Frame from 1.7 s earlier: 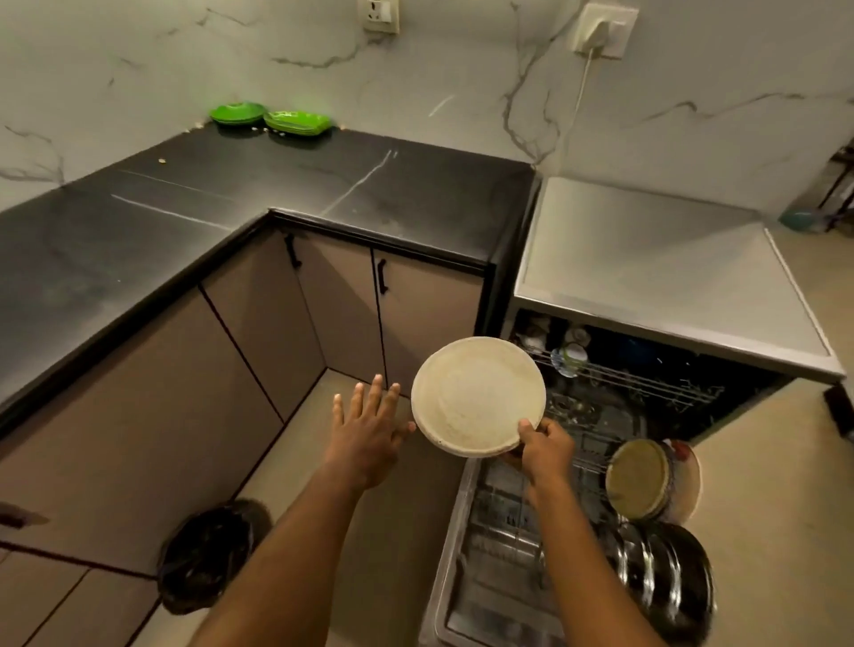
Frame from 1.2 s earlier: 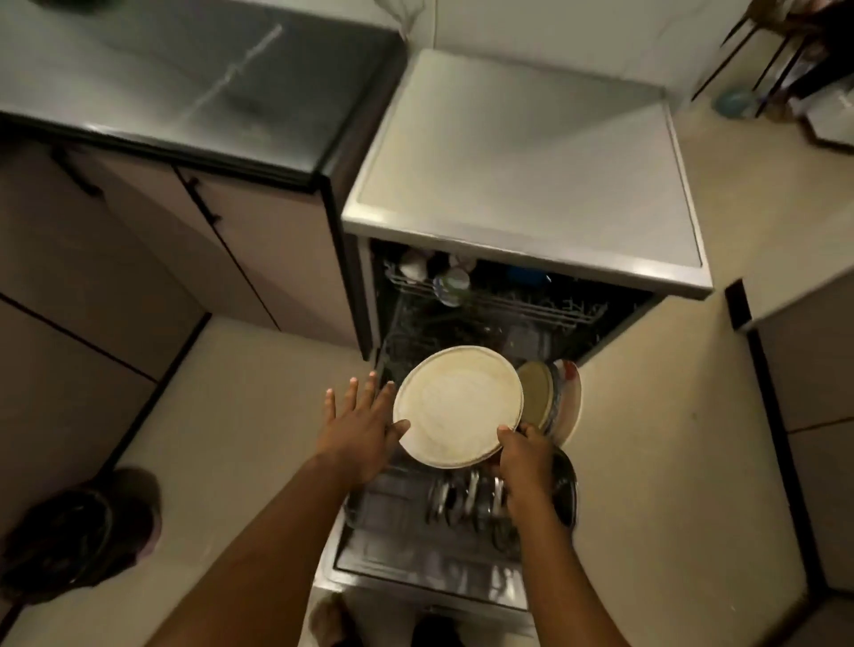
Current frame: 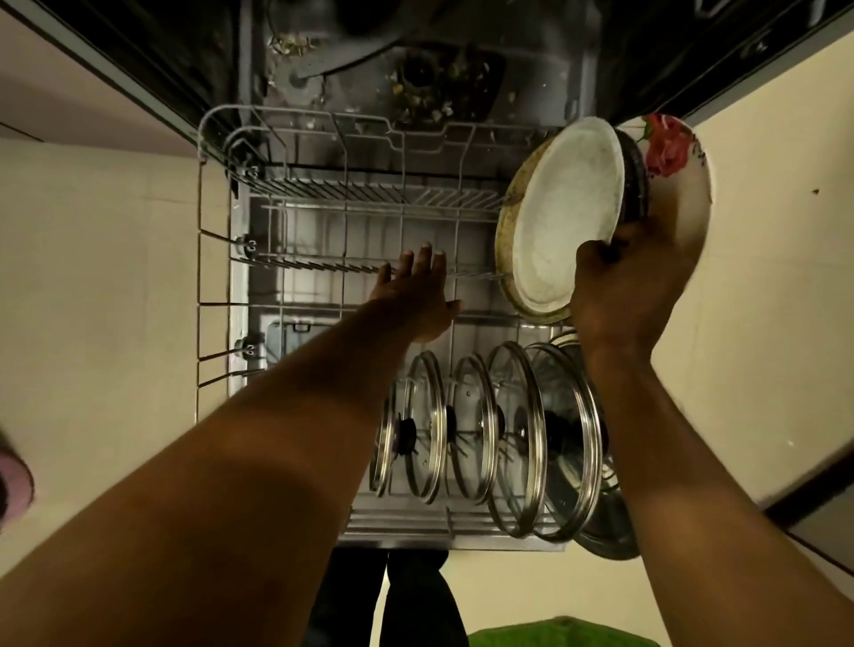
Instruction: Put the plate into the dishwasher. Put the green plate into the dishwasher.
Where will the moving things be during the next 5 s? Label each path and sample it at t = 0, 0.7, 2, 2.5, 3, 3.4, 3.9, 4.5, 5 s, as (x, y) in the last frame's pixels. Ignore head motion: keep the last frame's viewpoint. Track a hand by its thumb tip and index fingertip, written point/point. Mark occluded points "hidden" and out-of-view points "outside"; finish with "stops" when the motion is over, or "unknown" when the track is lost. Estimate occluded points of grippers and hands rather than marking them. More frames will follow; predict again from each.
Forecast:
round white plate: (570, 213) (550, 213) (544, 233) (552, 248) (552, 248) hidden hidden hidden hidden
left hand: (459, 299)/(439, 244) (460, 314)/(439, 253) (431, 320)/(422, 258) (374, 440)/(337, 281) unknown
right hand: (603, 235)/(608, 234) (583, 233)/(593, 227) (503, 307)/(503, 282) (470, 491)/(481, 371) unknown

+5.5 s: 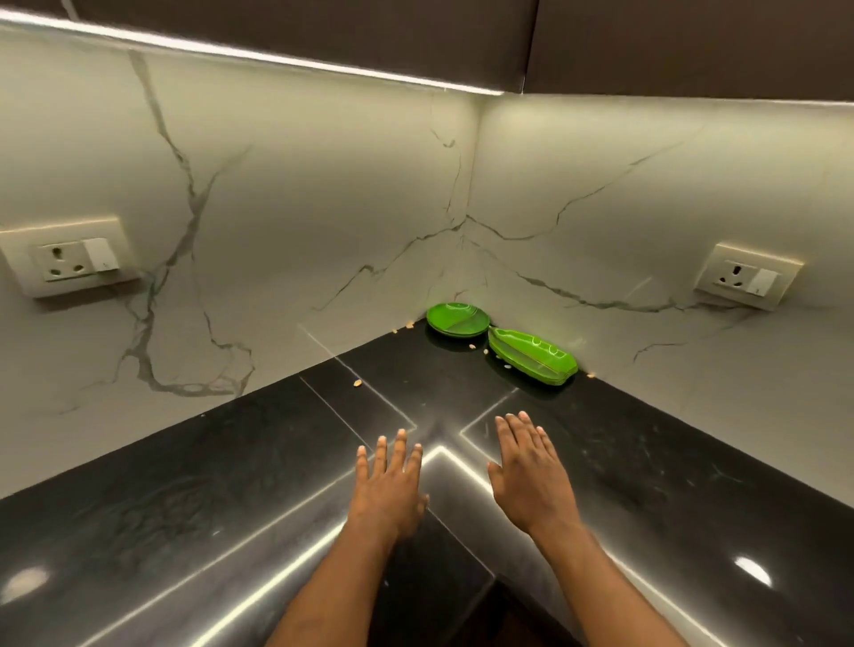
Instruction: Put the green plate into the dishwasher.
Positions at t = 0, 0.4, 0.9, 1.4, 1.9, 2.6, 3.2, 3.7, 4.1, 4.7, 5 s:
round green plate: (458, 319) (458, 319) (458, 319) (458, 319) (455, 320) (466, 352) (507, 423) (595, 576) outside outside hidden
left hand: (426, 490)/(417, 436) (428, 436)/(419, 395) (433, 419)/(424, 367) (427, 423)/(415, 370) (428, 422)/(416, 371) (430, 416)/(419, 366) (457, 491)/(433, 440) outside/(458, 569) outside outside unknown
right hand: (490, 456)/(501, 407) (477, 408)/(485, 372) (464, 363)/(466, 338) (456, 339)/(455, 323) (460, 334)/(456, 335) (475, 378)/(471, 386) (511, 473)/(502, 484) outside outside unknown

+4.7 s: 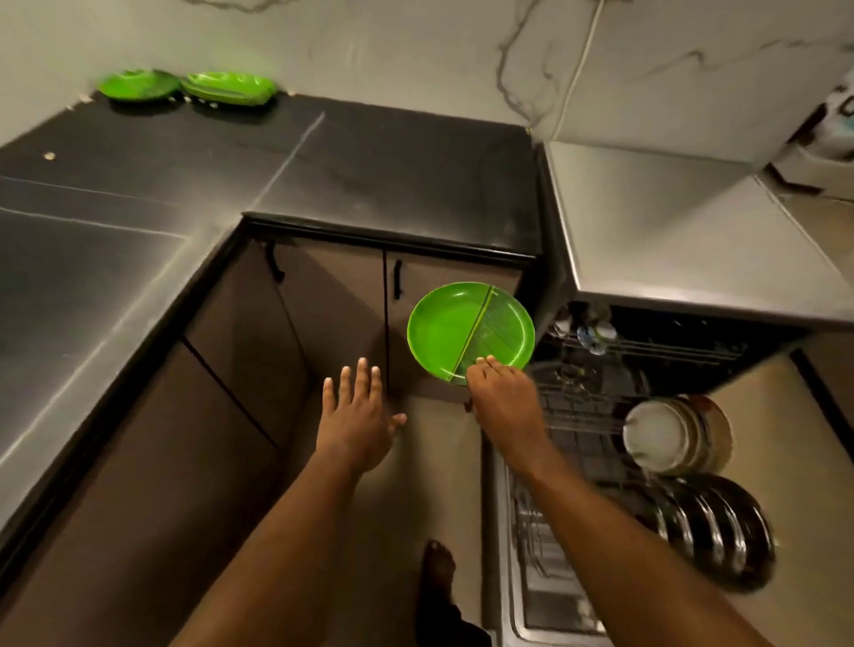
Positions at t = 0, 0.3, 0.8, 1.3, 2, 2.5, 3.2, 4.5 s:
round green plate: (471, 332) (533, 428) (592, 516) (567, 514) (565, 493) (559, 496) (556, 497) (570, 481)
left hand: (401, 403)/(371, 358) (469, 470)/(443, 418) (529, 537)/(512, 486) (526, 520)/(526, 486) (521, 506)/(527, 479) (519, 506)/(526, 478) (525, 510)/(525, 478) (545, 510)/(538, 472)
right hand: (480, 385)/(477, 383) (534, 484)/(527, 481) (593, 573)/(586, 577) (567, 550)/(573, 544) (568, 511)/(572, 512) (563, 511)/(568, 514) (556, 505)/(560, 506) (560, 503)/(574, 473)

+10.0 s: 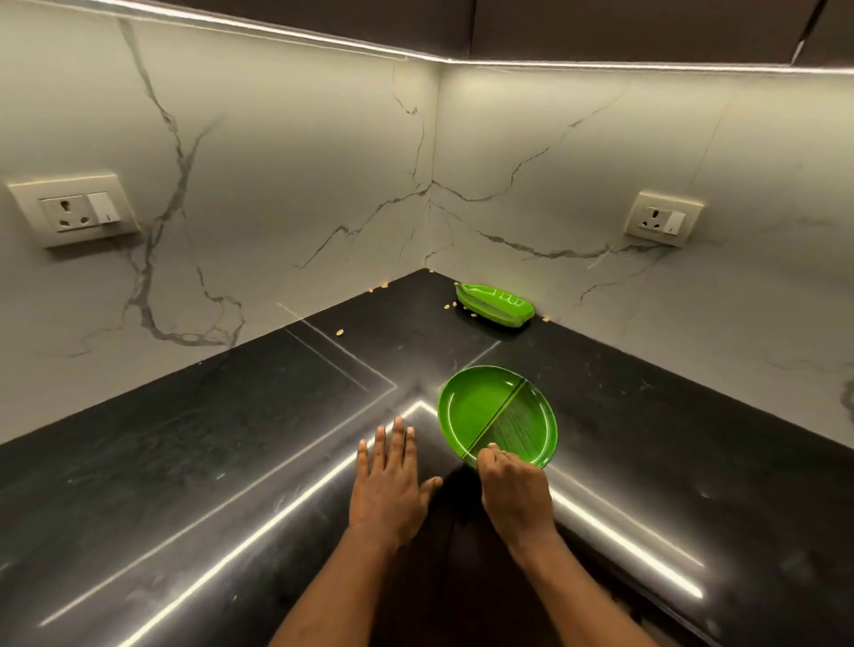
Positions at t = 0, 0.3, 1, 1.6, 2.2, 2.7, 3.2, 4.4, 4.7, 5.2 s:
round green plate: (498, 419) (507, 509) outside outside outside outside outside hidden hidden hidden
left hand: (438, 466)/(408, 417) (432, 573)/(403, 501) outside outside outside outside outside outside outside outside
right hand: (498, 482)/(488, 478) (507, 590)/(495, 592) outside unknown

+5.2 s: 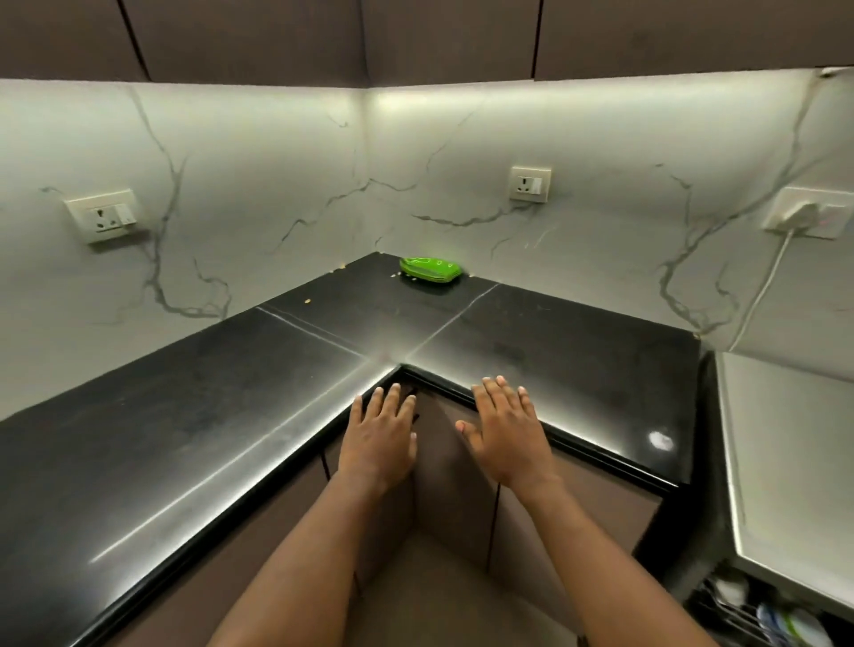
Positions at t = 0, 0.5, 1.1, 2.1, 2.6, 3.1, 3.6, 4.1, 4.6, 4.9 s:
green leaf-shaped plate: (431, 268) (431, 268) (431, 268) (431, 268) (427, 265) (438, 273) (456, 276) (476, 310) (487, 388) (528, 463)
left hand: (417, 427)/(412, 384) (415, 347)/(410, 319) (413, 305)/(406, 284) (399, 311)/(397, 299) (399, 310)/(400, 304) (406, 301)/(396, 286) (414, 301)/(403, 282) (419, 348)/(412, 315) (412, 463)/(412, 408) (436, 540)/(442, 470)
right hand: (460, 421)/(477, 383) (450, 337)/(460, 310) (435, 284)/(441, 267) (423, 278)/(426, 274) (428, 269)/(426, 270) (445, 288)/(438, 281) (467, 298)/(460, 289) (490, 336)/(484, 330) (496, 422)/(492, 423) (543, 518)/(537, 516)

